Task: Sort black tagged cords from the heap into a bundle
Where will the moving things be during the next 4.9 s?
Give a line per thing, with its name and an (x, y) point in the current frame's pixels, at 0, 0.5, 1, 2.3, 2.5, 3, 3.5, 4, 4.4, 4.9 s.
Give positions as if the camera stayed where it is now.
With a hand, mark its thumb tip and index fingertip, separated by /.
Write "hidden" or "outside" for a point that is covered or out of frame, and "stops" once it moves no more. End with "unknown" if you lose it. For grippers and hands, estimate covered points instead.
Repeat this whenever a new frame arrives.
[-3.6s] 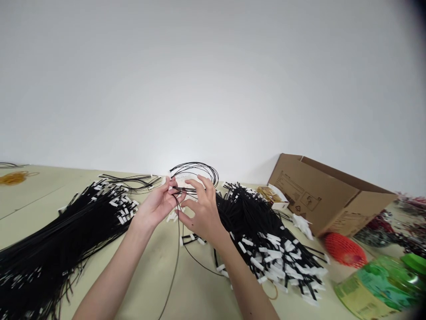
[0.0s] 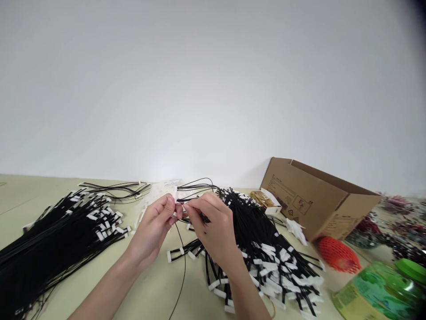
black cord bunch with white connectors: (203, 187) (202, 188) (198, 185) (197, 184) (203, 184) (205, 187) (205, 189) (196, 195) (201, 212) (214, 196)
left hand: (177, 197)/(176, 213) (176, 198)/(176, 215) (174, 192)/(173, 207) (164, 187)/(162, 200) (169, 190)/(166, 207) (172, 190)/(169, 208) (174, 192)/(172, 207) (179, 198)/(176, 213) (165, 191)/(168, 187) (169, 190)/(169, 186)
right hand: (191, 206)/(186, 213) (191, 207)/(184, 216) (189, 205)/(178, 203) (193, 201)/(184, 204) (187, 205)/(181, 213) (189, 207)/(182, 215) (189, 206)/(183, 213) (188, 203)/(189, 191) (248, 188)/(244, 196) (275, 197)/(280, 213)

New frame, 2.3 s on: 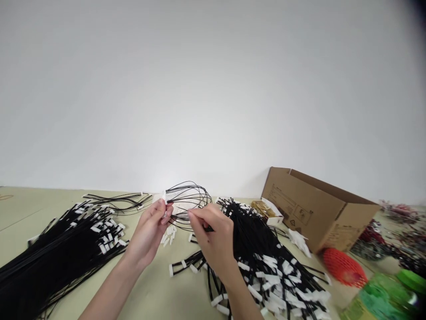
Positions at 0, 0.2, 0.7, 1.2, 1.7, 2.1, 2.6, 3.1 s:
black cord bunch with white connectors: (200, 196) (205, 196) (207, 199) (207, 201) (199, 207) (204, 223) (216, 207) (231, 206)
left hand: (169, 199)/(167, 212) (174, 202)/(171, 219) (177, 203)/(174, 220) (179, 204)/(177, 219) (183, 210)/(180, 224) (170, 203)/(172, 199) (173, 201)/(173, 198) (196, 185)/(197, 185)
right hand: (196, 213)/(188, 216) (191, 217)/(185, 224) (193, 219)/(186, 226) (193, 217)/(187, 224) (191, 215)/(193, 203) (246, 200)/(243, 208) (270, 210)/(276, 224) (290, 210)/(292, 226)

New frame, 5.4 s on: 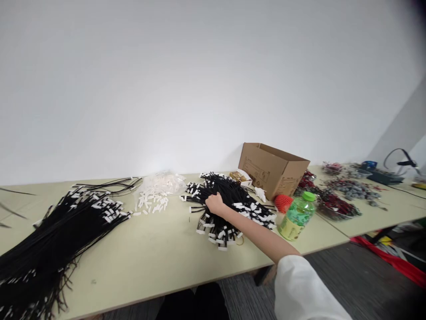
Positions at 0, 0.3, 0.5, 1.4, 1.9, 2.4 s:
black cord bunch with loose ends: hidden (109, 240) (168, 248) (181, 258) (184, 254) (191, 257)
right hand: (206, 207)/(208, 203) (206, 211)/(202, 208) (205, 218)/(199, 216) (172, 211)/(173, 220) (177, 211)/(176, 218) (175, 224)/(172, 224)

